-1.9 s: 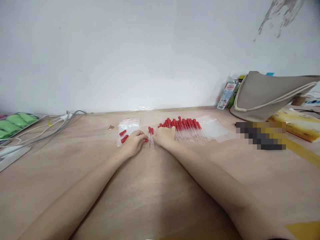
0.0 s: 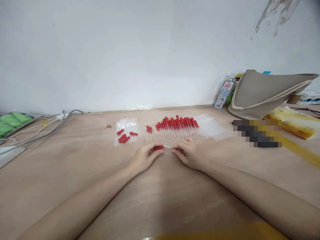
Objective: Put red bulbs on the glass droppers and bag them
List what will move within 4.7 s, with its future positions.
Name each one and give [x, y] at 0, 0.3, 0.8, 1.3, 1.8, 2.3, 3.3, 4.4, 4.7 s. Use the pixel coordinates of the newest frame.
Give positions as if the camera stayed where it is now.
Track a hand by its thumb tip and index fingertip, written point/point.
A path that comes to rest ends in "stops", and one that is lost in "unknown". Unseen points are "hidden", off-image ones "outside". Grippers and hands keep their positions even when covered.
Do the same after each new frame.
red rubber bulb: [159, 147] [159, 151] [159, 152] [159, 154] [163, 140] hidden hidden hidden hidden
clear glass dropper tube: [171, 148] [170, 151] [170, 152] [169, 154] [172, 147] [161, 137] hidden hidden hidden
red rubber bulb: [134, 133] [134, 133] [134, 133] [134, 133] [134, 133] [134, 133] [134, 135] [158, 149] [158, 151]
left hand: [162, 151]/[163, 146] [161, 151]/[164, 151] [162, 154]/[164, 153] [163, 155]/[165, 154] [154, 148]/[154, 140] [151, 145]/[148, 138] [135, 134]/[136, 135] [162, 151]/[163, 150] [162, 153]/[163, 150]
right hand: [175, 151]/[175, 152] [174, 151]/[173, 153] [175, 151]/[172, 153] [171, 152]/[174, 158] [173, 148]/[174, 153] [162, 130]/[164, 133] [158, 134]/[158, 136] [178, 151]/[176, 151] [176, 152]/[173, 153]

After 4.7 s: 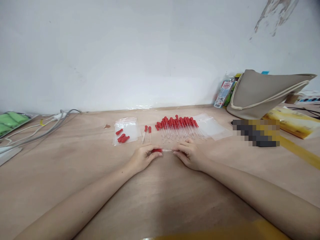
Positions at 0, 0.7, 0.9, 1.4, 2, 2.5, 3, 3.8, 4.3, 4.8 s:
red rubber bulb: [157, 151] [157, 153] [159, 154] [157, 151] [158, 153] [159, 140] hidden hidden hidden hidden
clear glass dropper tube: [170, 151] [169, 152] [169, 152] [168, 150] [165, 151] [168, 141] hidden hidden hidden hidden
left hand: [162, 153]/[163, 150] [161, 155]/[162, 154] [163, 156]/[164, 153] [162, 153]/[164, 150] [161, 154]/[163, 152] [152, 146]/[149, 136] [143, 142]/[143, 139] [138, 131]/[138, 131] [127, 141]/[123, 137] [128, 142]/[125, 139]
right hand: [175, 152]/[172, 153] [175, 151]/[171, 152] [174, 151]/[173, 153] [171, 150]/[167, 149] [166, 151]/[165, 153] [168, 140]/[169, 144] [155, 131]/[154, 129] [149, 131]/[149, 132] stops

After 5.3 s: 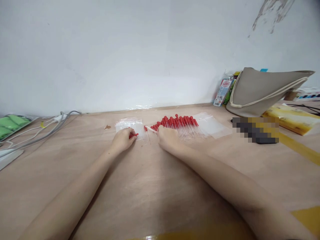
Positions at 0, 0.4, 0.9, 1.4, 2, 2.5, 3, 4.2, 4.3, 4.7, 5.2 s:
red rubber bulb: [134, 135] [140, 135] [160, 144] [160, 145] [159, 143] [162, 150] stops
clear glass dropper tube: [153, 131] [174, 147] [171, 147] [171, 144] [169, 142] [169, 148] [169, 148] [169, 148] [170, 149] stops
left hand: [136, 137]/[135, 136] [138, 136]/[138, 137] [159, 144]/[162, 143] [161, 146]/[163, 145] [161, 146]/[163, 144] [163, 151]/[165, 151] [162, 151]/[163, 150] [163, 152]/[164, 149] [164, 153]/[165, 150] [165, 154]/[167, 151] [161, 151]/[160, 144]
right hand: [159, 134]/[160, 134] [180, 146]/[181, 147] [175, 147]/[175, 148] [175, 145]/[174, 146] [174, 146]/[167, 143] [178, 148]/[166, 149] [174, 149]/[168, 150] [174, 149]/[174, 149] [174, 150]/[175, 151] [172, 152]/[174, 153] [169, 150]/[173, 153]

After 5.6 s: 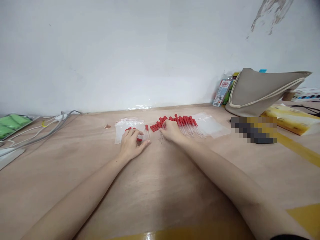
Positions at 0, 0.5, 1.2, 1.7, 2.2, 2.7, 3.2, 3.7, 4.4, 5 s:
red rubber bulb: [133, 131] [133, 131] [133, 131] [135, 131] [148, 134] [153, 148] [156, 145] [159, 150] [157, 149] [158, 151]
clear glass dropper tube: hidden hidden hidden [154, 131] [173, 138] [169, 145] [169, 145] [169, 148] [167, 148] [166, 150]
left hand: [149, 141]/[144, 136] [150, 141]/[150, 134] [131, 128]/[130, 129] [133, 132]/[134, 133] [147, 137]/[151, 131] [159, 149]/[159, 147] [160, 148]/[161, 144] [161, 151]/[163, 150] [161, 150]/[161, 148] [162, 153]/[163, 150]
right hand: [161, 129]/[163, 126] [155, 129]/[159, 126] [147, 134]/[149, 132] [154, 128]/[155, 129] [179, 140]/[175, 140] [175, 147]/[174, 147] [174, 147]/[173, 148] [174, 147]/[171, 148] [172, 148]/[169, 148] [167, 149]/[168, 153]

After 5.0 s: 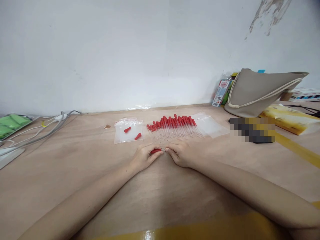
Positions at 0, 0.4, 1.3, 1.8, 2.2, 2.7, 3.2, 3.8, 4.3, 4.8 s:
red rubber bulb: [157, 151] [156, 143] hidden hidden hidden hidden hidden hidden hidden hidden
red rubber bulb: [138, 137] [138, 137] [138, 135] [133, 132] [138, 133] [140, 135] [158, 145] [156, 146] [159, 152] [157, 152]
clear glass dropper tube: hidden hidden hidden hidden hidden [160, 135] [170, 144] [168, 147] [169, 151] [167, 152]
left hand: [162, 152]/[163, 150] [159, 146]/[157, 138] [141, 136]/[140, 134] [134, 132]/[137, 129] [138, 132]/[135, 131] [142, 136]/[141, 134] [157, 145]/[161, 145] [160, 149]/[161, 146] [161, 153]/[164, 154] [162, 154]/[164, 154]
right hand: [166, 149]/[168, 152] [167, 145]/[169, 148] [148, 131]/[152, 131] unknown

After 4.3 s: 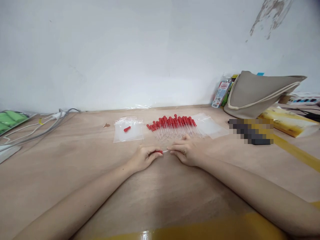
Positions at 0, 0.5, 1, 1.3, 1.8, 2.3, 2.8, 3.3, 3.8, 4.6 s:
clear glass dropper tube: [169, 151] [167, 152] [167, 151] [166, 132] hidden hidden hidden hidden hidden hidden
red rubber bulb: [127, 129] [127, 129] [127, 129] [127, 129] [129, 130] [131, 131] [159, 147] [159, 146] [161, 150] [158, 148]
clear glass dropper tube: hidden hidden hidden hidden hidden hidden [176, 142] [171, 147] [170, 150] [167, 148]
left hand: [161, 153]/[164, 154] [162, 154]/[164, 153] [157, 149]/[159, 141] [128, 130]/[129, 126] [131, 133]/[134, 132] [130, 131]/[134, 129] [161, 150]/[161, 147] [161, 149]/[161, 146] [162, 151]/[164, 150] [163, 151]/[164, 148]
right hand: [172, 150]/[169, 151] [169, 151]/[167, 153] [167, 150]/[165, 153] [163, 125]/[167, 131] [148, 126]/[153, 128] [143, 133]/[147, 134] [179, 145]/[174, 142] [174, 149]/[171, 149] [173, 151]/[170, 152] [168, 148]/[167, 151]

